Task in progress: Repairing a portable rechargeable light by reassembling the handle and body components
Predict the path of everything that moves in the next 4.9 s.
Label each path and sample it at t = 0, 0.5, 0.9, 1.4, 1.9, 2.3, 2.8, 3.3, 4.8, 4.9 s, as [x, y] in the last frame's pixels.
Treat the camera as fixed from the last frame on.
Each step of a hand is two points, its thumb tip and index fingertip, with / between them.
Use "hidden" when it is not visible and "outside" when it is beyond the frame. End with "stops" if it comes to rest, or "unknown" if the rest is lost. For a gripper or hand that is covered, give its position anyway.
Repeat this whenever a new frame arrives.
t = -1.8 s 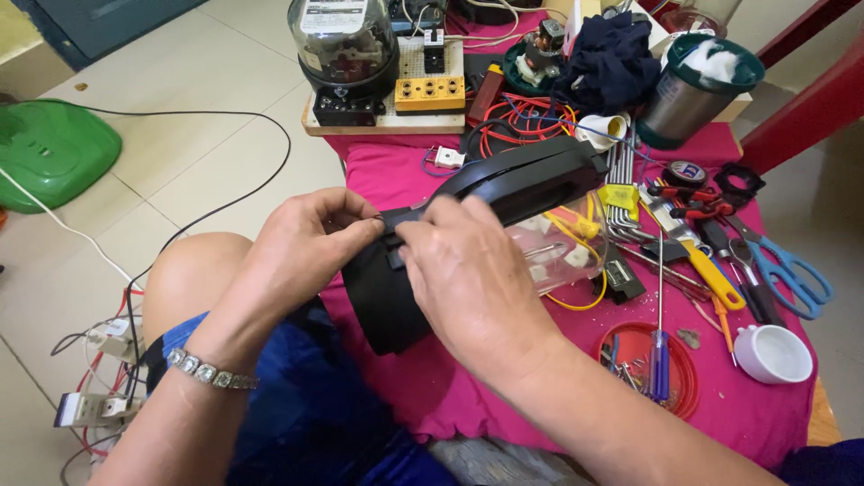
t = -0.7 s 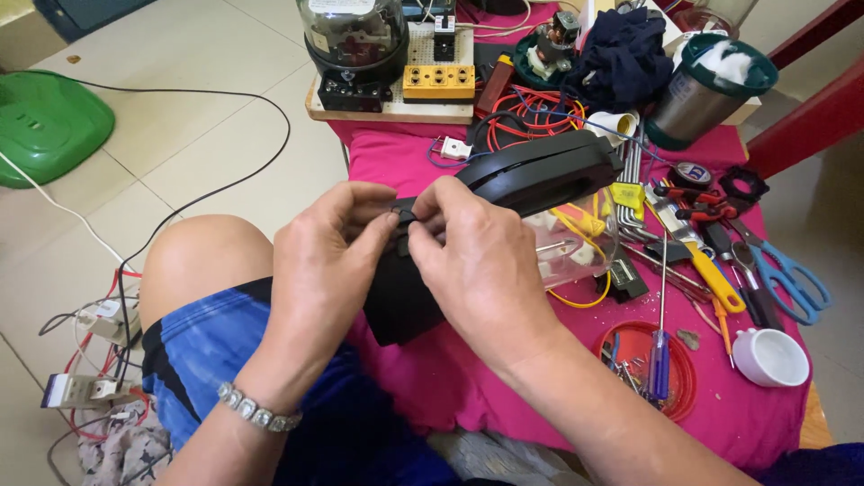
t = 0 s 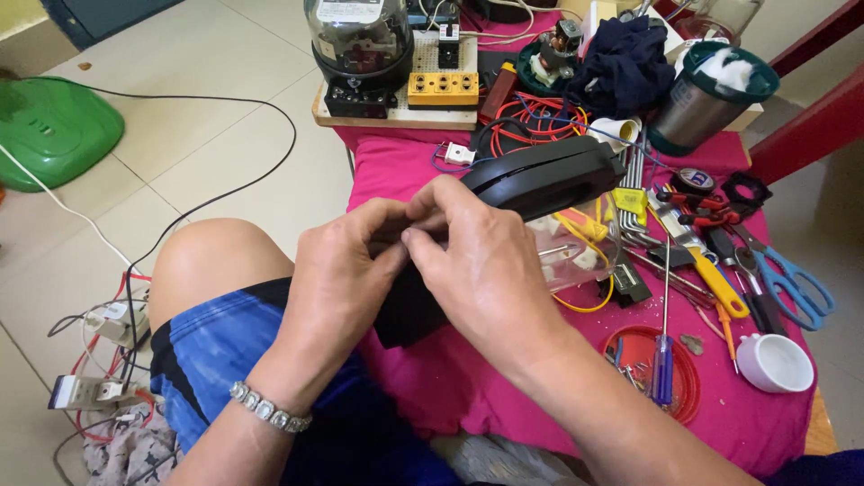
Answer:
portable light with clear body and black handle: [508, 232] [481, 245] stops
left hand: [403, 251]/[416, 214] [423, 234]/[438, 217] [427, 234]/[437, 218] [439, 227]/[434, 219] [432, 232]/[432, 221] [431, 235]/[433, 188] [464, 252]/[453, 192] [464, 256]/[453, 172] [439, 255]/[437, 225] [447, 255]/[433, 219]
right hand: [418, 237]/[419, 220] [509, 230]/[512, 149] [510, 220]/[504, 146] [509, 220]/[503, 146] [507, 221]/[503, 146] [508, 222]/[505, 153] [506, 221]/[503, 153] [505, 223]/[486, 158] stops

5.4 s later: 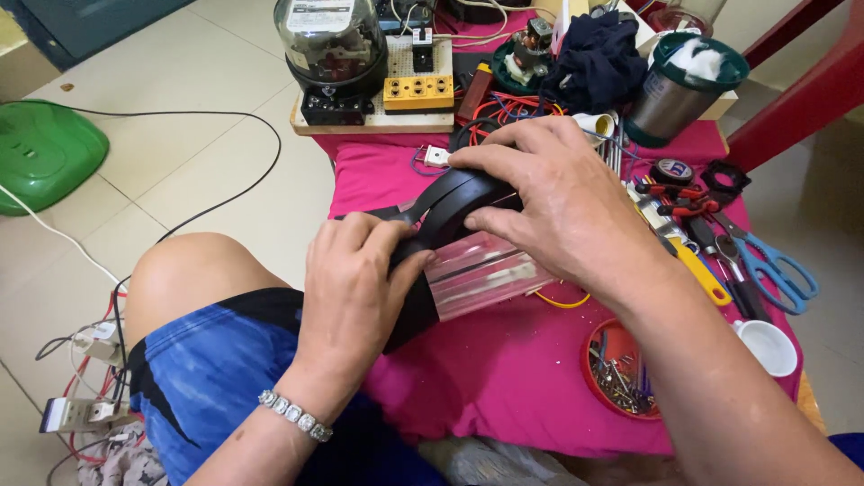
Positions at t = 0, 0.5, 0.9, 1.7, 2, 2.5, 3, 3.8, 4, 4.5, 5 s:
portable light with clear body and black handle: [459, 244] [458, 246] [459, 246] [461, 246] [460, 254] [455, 257] [448, 262] [458, 255] [459, 256] [462, 251] [468, 250]
left hand: [422, 259]/[409, 227] [424, 263]/[410, 236] [425, 266]/[401, 200] [429, 258]/[408, 217] [429, 255]/[408, 216] [397, 278]/[381, 231] [400, 274]/[387, 237] [399, 274]/[386, 234] [401, 273]/[394, 228] [421, 267]/[395, 212] [394, 238]/[396, 222]
right hand: [476, 222]/[455, 162] [479, 226]/[456, 166] [477, 226]/[456, 171] [477, 226]/[460, 174] [449, 244]/[446, 188] [454, 249]/[454, 199] [435, 260]/[424, 225] [466, 242]/[435, 207] [465, 248]/[441, 211] [447, 228]/[434, 218] [463, 232]/[438, 169]

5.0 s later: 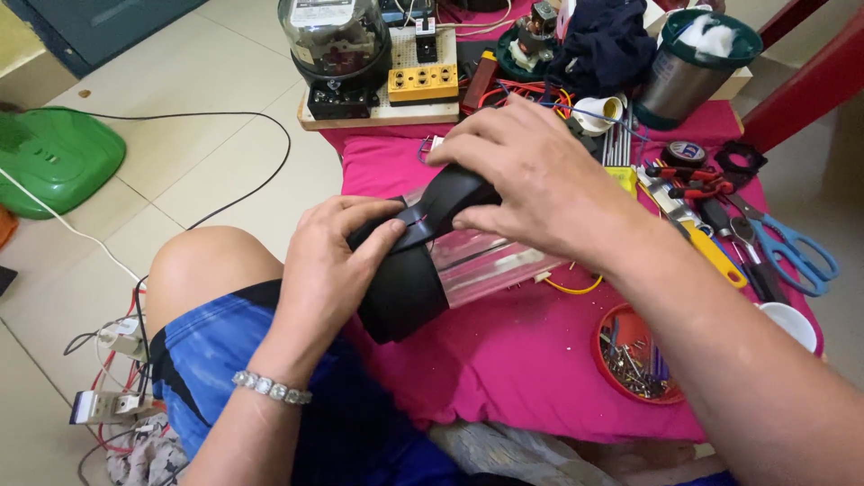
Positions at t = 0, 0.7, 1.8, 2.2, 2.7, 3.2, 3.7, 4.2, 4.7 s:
portable light with clear body and black handle: [468, 238] [456, 238] [452, 254] [453, 251] [451, 252] [451, 252] [452, 252] [452, 252] [470, 229]
left hand: [395, 227]/[397, 212] [398, 224]/[398, 211] [406, 233]/[410, 210] [372, 206]/[359, 209] [383, 222]/[393, 200] [407, 221]/[413, 206] [404, 227]/[415, 208] [411, 240]/[412, 209] [411, 225]/[413, 214]
right hand: [463, 219]/[435, 156] [428, 227]/[418, 205] [457, 241]/[437, 214] [454, 236]/[430, 206] [456, 240]/[416, 177] [451, 241]/[412, 181] [451, 241]/[413, 183] [454, 236]/[412, 154] [530, 184]/[535, 136]

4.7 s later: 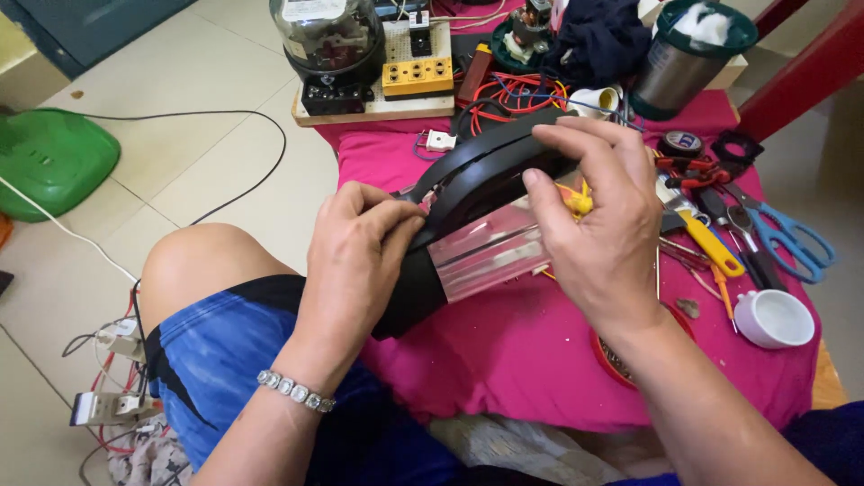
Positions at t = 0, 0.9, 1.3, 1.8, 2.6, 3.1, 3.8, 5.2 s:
left hand: [416, 224]/[418, 213] [407, 206]/[406, 190] [426, 215]/[416, 170] [430, 208]/[431, 177] [405, 234]/[378, 221] [391, 220]/[376, 231] [382, 234]/[383, 229] [366, 230]/[371, 222]
right hand: [536, 182]/[541, 134] [521, 195]/[532, 141] [508, 140]/[504, 123] [482, 155]/[483, 151] [479, 162]/[483, 151] [479, 162]/[483, 151] [480, 163]/[482, 152] [415, 242]/[409, 228]

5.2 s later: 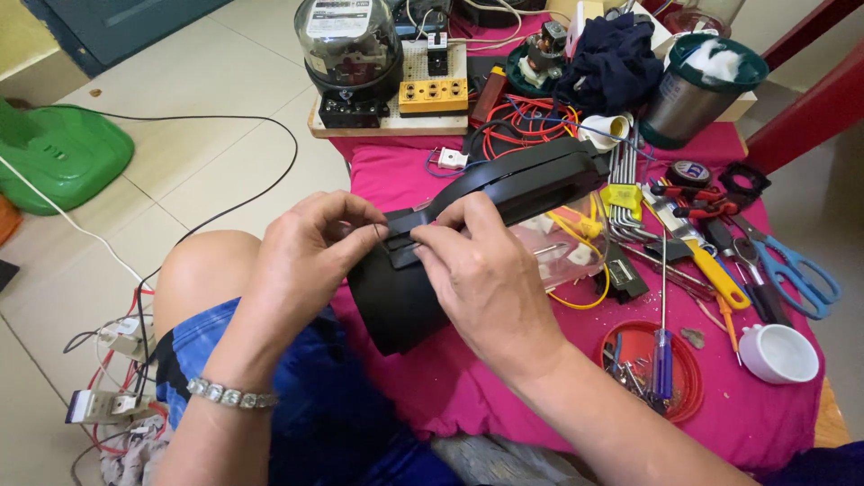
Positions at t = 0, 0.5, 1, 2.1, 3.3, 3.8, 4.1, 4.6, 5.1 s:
portable light with clear body and black handle: [494, 227] [488, 228] [489, 228] [484, 236] [480, 235] [483, 235] [482, 238] [464, 254] [463, 253]
left hand: [375, 237]/[380, 228] [380, 229]/[382, 225] [391, 229]/[402, 218] [397, 233]/[404, 225] [415, 251]/[420, 223] [417, 243]/[425, 224] [417, 238]/[425, 224] [425, 235]/[421, 233] [418, 239]/[422, 234]
right hand: [424, 250]/[418, 236] [415, 259]/[406, 230] [413, 257]/[402, 236] [413, 252]/[400, 239] [443, 238]/[433, 232] [445, 240]/[439, 241] [453, 265]/[436, 263] [461, 222]/[473, 163] [461, 208]/[465, 174]

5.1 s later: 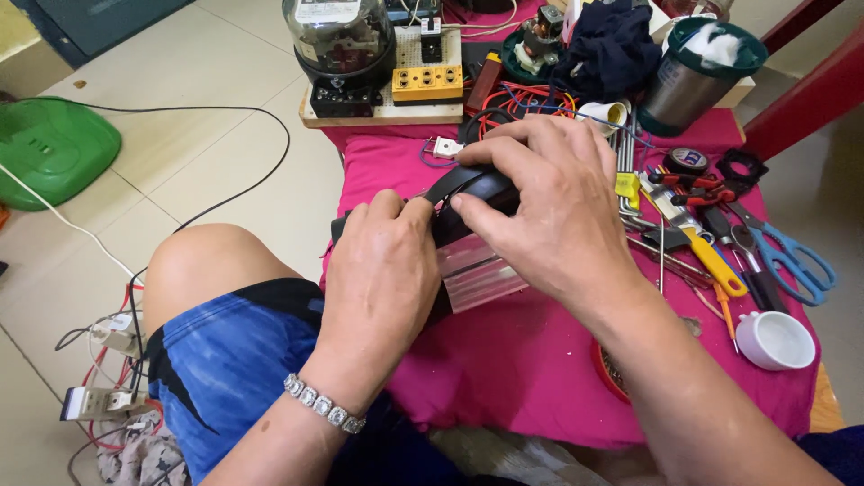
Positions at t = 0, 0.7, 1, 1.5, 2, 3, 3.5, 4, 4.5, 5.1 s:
left hand: [419, 230]/[422, 225] [420, 227]/[417, 223] [425, 221]/[421, 222] [423, 218]/[428, 168] [429, 216]/[422, 196] [425, 225]/[438, 201] [440, 251]/[442, 191] [443, 248]/[441, 199] [412, 268]/[397, 220] [410, 274]/[370, 197]
right hand: [463, 198]/[466, 163] [441, 201]/[438, 168] [444, 194]/[447, 171] [446, 193]/[448, 176] [471, 215]/[446, 162] [469, 223]/[450, 184] [471, 217]/[450, 177] [472, 231]/[458, 188] [474, 231]/[453, 186] [468, 231]/[451, 195]

